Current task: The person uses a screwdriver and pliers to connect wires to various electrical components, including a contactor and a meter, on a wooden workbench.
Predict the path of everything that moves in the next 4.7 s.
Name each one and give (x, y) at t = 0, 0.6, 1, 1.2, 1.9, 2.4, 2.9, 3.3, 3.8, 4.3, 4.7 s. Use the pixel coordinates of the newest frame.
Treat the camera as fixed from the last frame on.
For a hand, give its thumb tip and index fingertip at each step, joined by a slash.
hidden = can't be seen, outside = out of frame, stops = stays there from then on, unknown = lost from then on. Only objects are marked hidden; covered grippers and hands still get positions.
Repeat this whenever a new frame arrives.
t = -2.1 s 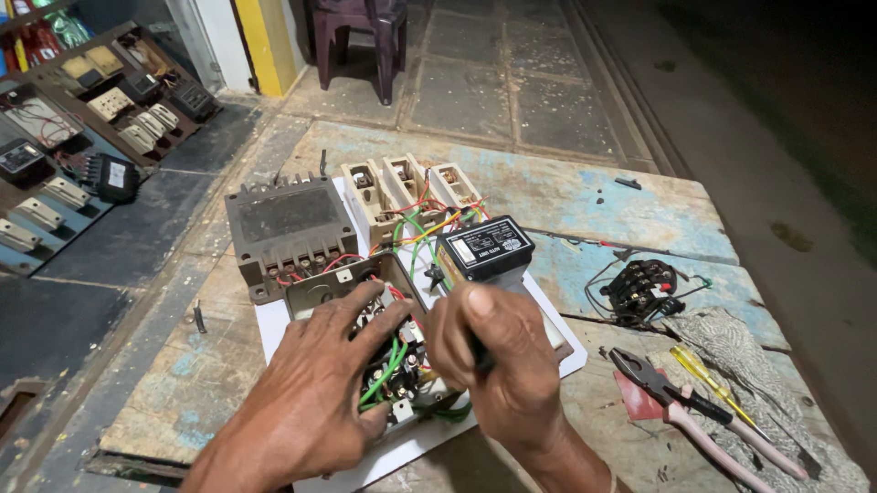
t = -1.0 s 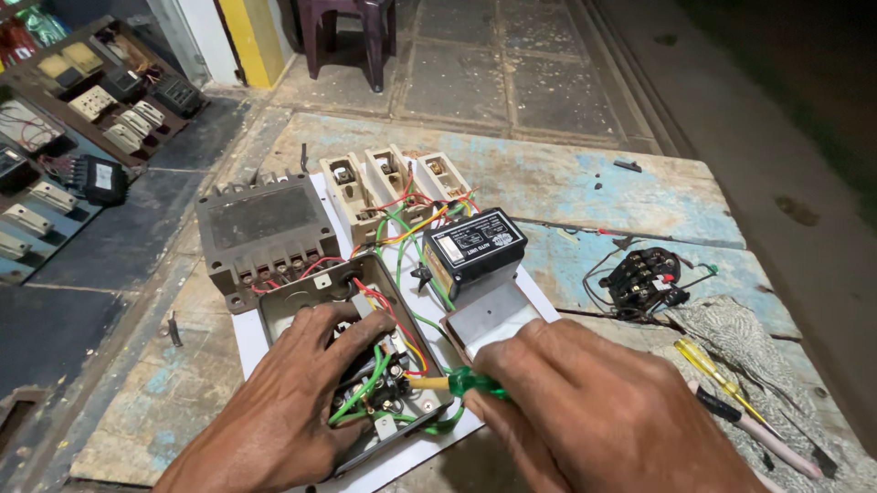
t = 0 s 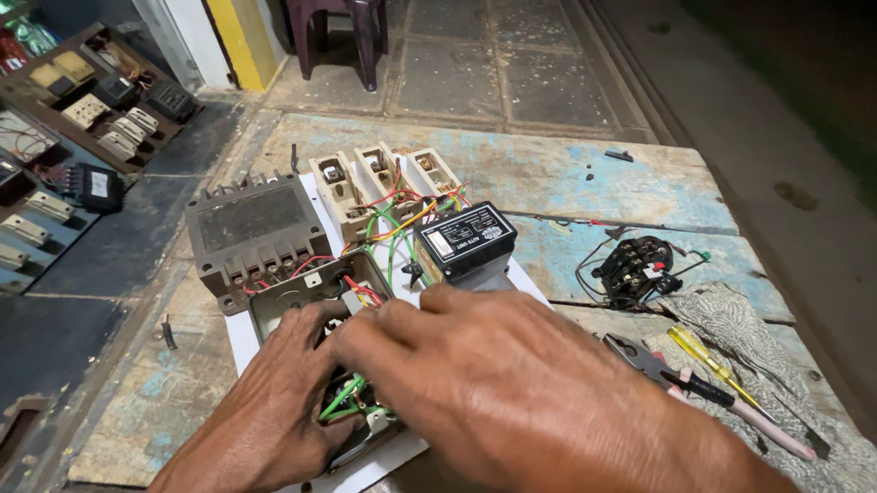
green-handled screwdriver: (412, 376) (396, 379) (385, 380) (417, 380) (397, 375) (398, 363) (421, 370) (409, 382) (358, 408) (405, 383) (401, 385)
black contactor with metal terminals: (343, 370) (354, 340) hidden hidden hidden hidden hidden hidden (320, 385) (341, 380) (352, 380)
left hand: (356, 419)/(370, 319) (374, 393)/(394, 380) (369, 383)/(399, 360) (375, 394)/(401, 374) (392, 376)/(417, 328) (390, 383)/(399, 361) (388, 390)/(409, 376) (400, 389)/(393, 388) (275, 426)/(340, 324) (296, 399)/(411, 327) (304, 381)/(413, 328)
right hand: (414, 412)/(387, 353) (398, 324)/(395, 388) (403, 316)/(388, 378) (431, 294)/(420, 381) (436, 308)/(407, 356) (416, 282)/(393, 360) (456, 283)/(407, 370) (439, 304)/(405, 381) (337, 415)/(368, 362) (403, 399)/(445, 355) (401, 405)/(417, 353)

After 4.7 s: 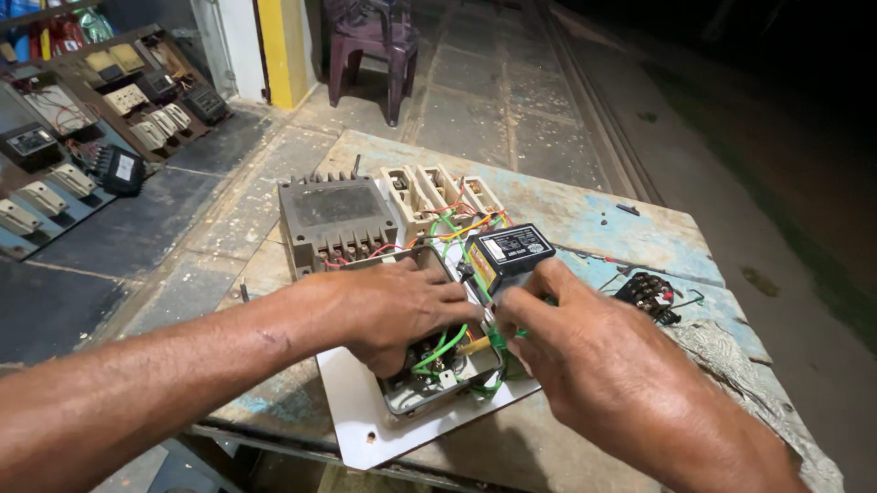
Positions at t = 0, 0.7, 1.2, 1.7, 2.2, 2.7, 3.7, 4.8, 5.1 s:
green-handled screwdriver: (499, 338) (491, 336) (497, 331) (503, 328) (501, 326) (506, 327) (516, 320) (583, 290) (608, 298)
black contactor with metal terminals: (422, 352) (417, 352) (422, 347) (423, 345) (422, 347) (426, 346) (421, 341) (423, 279) (450, 279)
left hand: (381, 348)/(477, 314) (382, 349)/(461, 324) (383, 347)/(459, 324) (369, 351)/(454, 325) (375, 353)/(460, 325) (379, 355)/(464, 326) (391, 345)/(474, 325) (390, 313)/(458, 235) (407, 308)/(488, 237)
right hand: (502, 351)/(511, 317) (500, 364)/(508, 315) (507, 357)/(518, 321) (518, 355)/(536, 321) (514, 347)/(521, 316) (507, 351)/(516, 305) (507, 332)/(526, 308) (618, 258)/(653, 234) (645, 253)/(668, 228)

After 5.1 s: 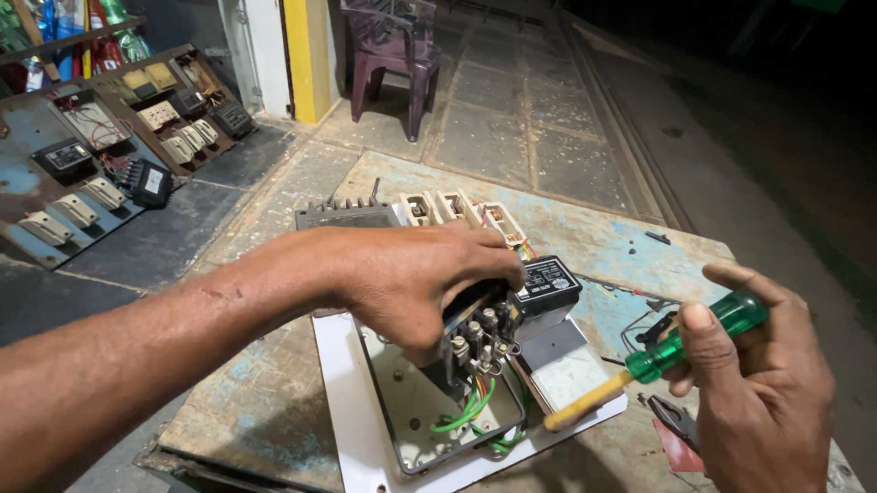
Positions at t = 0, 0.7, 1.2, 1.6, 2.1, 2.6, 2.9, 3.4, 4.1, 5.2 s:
green-handled screwdriver: (651, 363) (591, 429) (560, 467) (594, 476) stops
black contactor with metal terminals: (473, 333) (475, 293) (486, 315) (501, 332) (479, 331) (449, 329) (428, 326) stops
left hand: (426, 366)/(514, 285) (447, 332)/(525, 244) (443, 346)/(528, 260) (443, 358)/(538, 272) (418, 349)/(512, 258) (382, 355)/(449, 264) (363, 341)/(425, 259) (406, 334)/(419, 269) (450, 373)/(439, 289) (444, 355)/(441, 317)
right hand: (690, 309)/(714, 279) (585, 458)/(579, 408) (567, 466)/(555, 433) (566, 339)/(534, 348) (551, 340)/(527, 347) (532, 336)/(502, 335) (505, 339)/(483, 336) (485, 325)/(467, 330) (470, 329)/(459, 337) (459, 333)/(460, 321)

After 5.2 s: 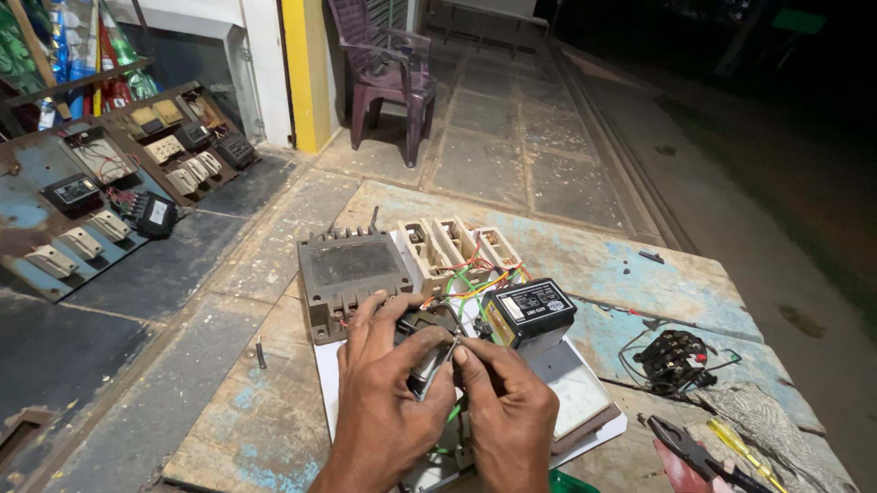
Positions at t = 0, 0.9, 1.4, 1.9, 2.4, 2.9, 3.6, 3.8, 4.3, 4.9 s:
green-handled screwdriver: (573, 485) (573, 485) (573, 485) (573, 485) (573, 485) (573, 485) (573, 485) (573, 485) outside (739, 417)
black contactor with metal terminals: (426, 351) (425, 353) (424, 354) (425, 354) (427, 351) (426, 355) (425, 355) (417, 348) (589, 351) (681, 484)
left hand: (446, 375)/(443, 337) (442, 377)/(441, 337) (442, 376)/(438, 340) (442, 376)/(440, 341) (443, 375)/(445, 341) (444, 376)/(444, 342) (441, 377)/(440, 340) (432, 356)/(434, 327) (607, 385)/(620, 339) outside
right hand: (460, 353)/(461, 340) (463, 355)/(470, 340) (460, 352)/(466, 347) (464, 337)/(465, 365) (463, 337)/(463, 360) (465, 334)/(464, 361) (469, 348)/(478, 377) (576, 388)/(583, 395) outside/(596, 477) (732, 462)/(728, 420)

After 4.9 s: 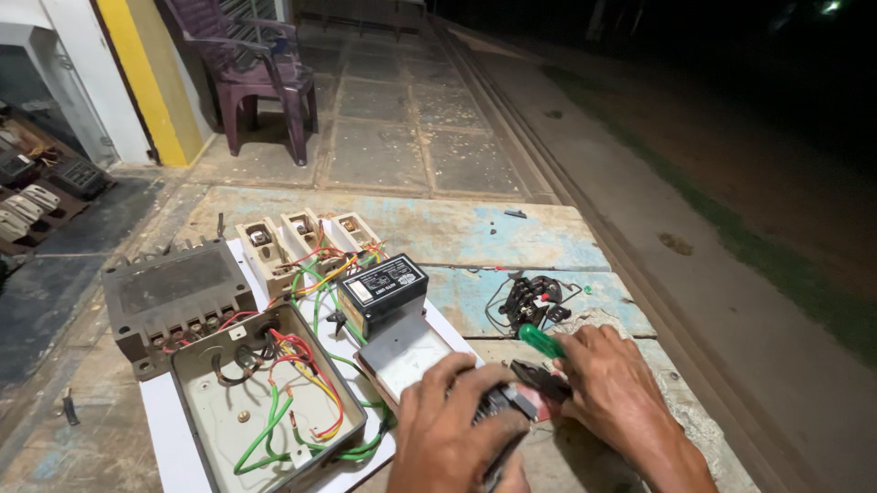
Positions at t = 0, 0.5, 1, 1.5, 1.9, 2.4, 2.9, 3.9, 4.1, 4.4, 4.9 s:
green-handled screwdriver: (548, 346) (528, 354) stops
left hand: (509, 458)/(519, 424) (523, 476)/(522, 461) (517, 461)/(521, 437) (412, 463)/(427, 440) (170, 426)/(186, 398) (186, 427)/(220, 398) (196, 401)/(220, 376) (276, 445)/(280, 409) (286, 434)/(293, 387) (307, 431)/(315, 426) (297, 449)/(298, 443)
right hand: (567, 386)/(562, 349) (543, 370)/(535, 341) (532, 369)/(533, 356) (393, 378)/(390, 359) (316, 410)/(301, 390) (290, 447)/(281, 436) (275, 458)/(271, 448) (363, 355)/(355, 371) (370, 355)/(362, 372) (379, 382)/(384, 392) (393, 427)/(397, 431)

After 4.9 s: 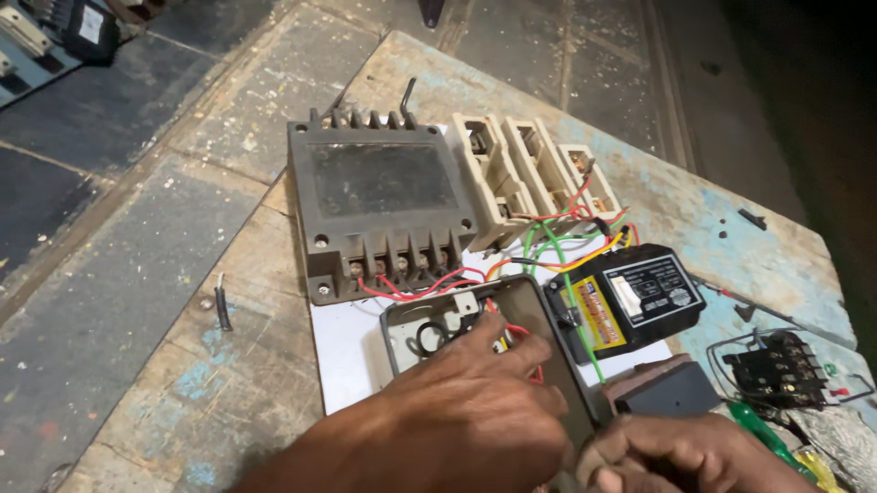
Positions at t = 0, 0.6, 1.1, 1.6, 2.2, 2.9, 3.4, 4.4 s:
left hand: (517, 491)/(511, 476) (535, 487)/(501, 480) (502, 488)/(485, 470) (530, 474)/(521, 433) outside outside outside outside
right hand: (608, 485)/(599, 482) (592, 485)/(589, 485) outside outside/(574, 485) (561, 476)/(563, 487) (574, 469)/(562, 479) (605, 492)/outside outside/(610, 492)

